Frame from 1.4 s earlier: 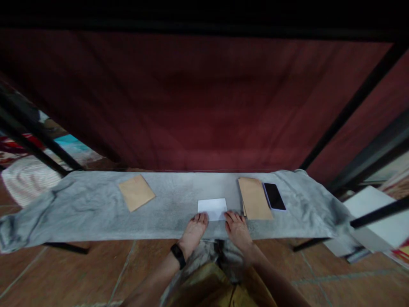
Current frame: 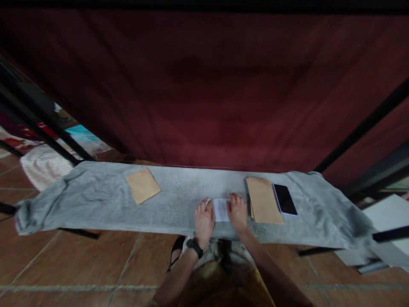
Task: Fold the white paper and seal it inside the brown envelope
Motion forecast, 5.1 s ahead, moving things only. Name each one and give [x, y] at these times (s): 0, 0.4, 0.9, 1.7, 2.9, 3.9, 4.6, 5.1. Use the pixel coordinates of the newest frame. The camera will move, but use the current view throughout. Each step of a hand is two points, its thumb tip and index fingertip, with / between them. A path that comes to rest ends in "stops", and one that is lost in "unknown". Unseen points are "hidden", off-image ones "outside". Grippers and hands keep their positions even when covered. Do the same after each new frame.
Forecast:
folded white paper: [221, 210] [219, 209] [220, 210] [221, 209] [221, 208] hidden [215, 206] [214, 204]
left hand: [211, 211]/[213, 200] [220, 214]/[215, 202] [215, 214]/[210, 201] [225, 219]/[226, 208] [215, 216]/[215, 205] [207, 198]/[211, 202] [206, 209]/[202, 195] [215, 211]/[215, 200]
right hand: [228, 203]/[228, 196] [227, 215]/[227, 203] [232, 221]/[234, 207] [231, 231]/[231, 217] [234, 232]/[229, 219] unknown

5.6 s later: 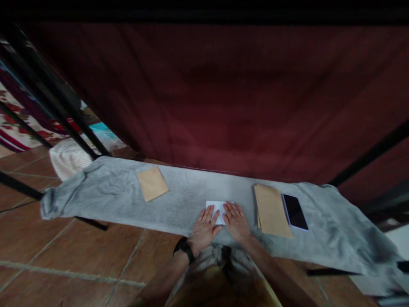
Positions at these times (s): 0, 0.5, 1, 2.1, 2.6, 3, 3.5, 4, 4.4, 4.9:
left hand: [220, 227]/[219, 212] [217, 236]/[216, 221] [221, 227]/[220, 212] [231, 238]/[234, 221] [225, 238]/[224, 220] [223, 232]/[220, 215] [219, 215]/[213, 203] [217, 216]/[213, 204] [212, 217]/[209, 205] [213, 217]/[210, 204]
right hand: [225, 216]/[222, 207] [222, 217]/[220, 208] [228, 226]/[224, 215] [238, 232]/[232, 232] [227, 222]/[222, 212] [226, 219]/[225, 208] [226, 218]/[230, 206] [222, 215]/[224, 205] stops

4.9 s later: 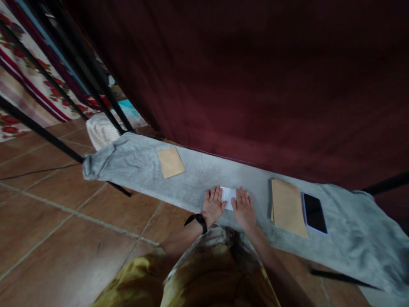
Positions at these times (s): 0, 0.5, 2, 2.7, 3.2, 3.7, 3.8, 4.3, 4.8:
folded white paper: [229, 199] [230, 199] [238, 196] stops
small brown envelope: [171, 163] [171, 163] [171, 163] [171, 162] [187, 175] [211, 197] [214, 200] [226, 211] [230, 213]
left hand: [225, 202]/[223, 189] [225, 202]/[222, 190] [233, 202]/[229, 190] [171, 178]/[173, 175] [191, 193]/[194, 192] [225, 224]/[227, 205] [222, 226]/[227, 200] [222, 237]/[237, 202] [232, 231]/[243, 206]
right hand: [234, 201]/[238, 192] [233, 203]/[237, 194] [236, 208]/[237, 197] [240, 214]/[236, 207] [239, 210]/[239, 199] [227, 210]/[222, 204] [232, 216]/[227, 206] [243, 223]/[238, 215] [256, 222]/[254, 219]

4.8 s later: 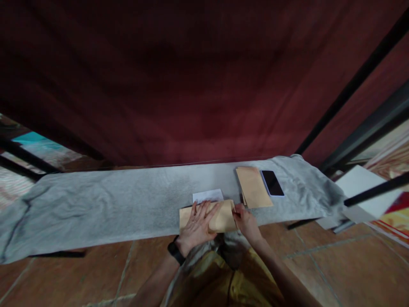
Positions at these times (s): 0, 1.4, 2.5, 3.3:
small brown envelope: [208, 217] [211, 228] [163, 220] [171, 218]
left hand: [215, 234]/[218, 205] [217, 246]/[222, 215] [163, 236]/[163, 206] [168, 237]/[167, 205]
right hand: [234, 214]/[232, 212] [230, 219]/[227, 216] [217, 202]/[220, 197] [218, 200]/[220, 203]

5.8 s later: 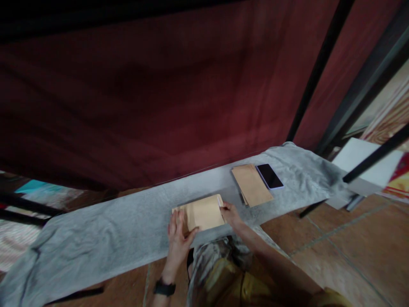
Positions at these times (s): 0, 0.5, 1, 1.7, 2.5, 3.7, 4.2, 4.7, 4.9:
small brown envelope: [199, 214] [196, 211] [207, 201] stops
left hand: [193, 230]/[181, 213] [208, 222]/[203, 226] [205, 213]/[204, 206] [209, 223]/[210, 215] [212, 210]/[212, 202] [223, 218]/[222, 205] [226, 230]/[228, 217] stops

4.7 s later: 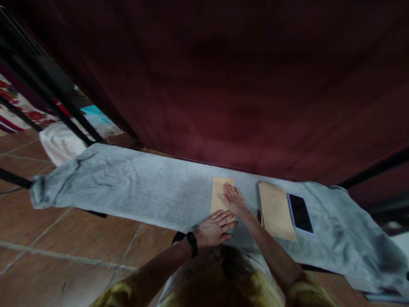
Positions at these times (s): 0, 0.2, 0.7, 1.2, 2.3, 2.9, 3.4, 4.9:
left hand: [231, 239]/[237, 225] [231, 238]/[237, 225] [229, 239]/[234, 228] [229, 238]/[237, 227] [224, 228]/[230, 227] [230, 196]/[232, 188] [231, 205]/[235, 194] [217, 222]/[223, 219]
right hand: [225, 197]/[223, 187] [226, 202]/[222, 192] [227, 214]/[224, 203] [227, 193]/[226, 184] [229, 217]/[227, 205] [228, 230]/[226, 217] [229, 230]/[226, 217] [233, 230]/[226, 220]

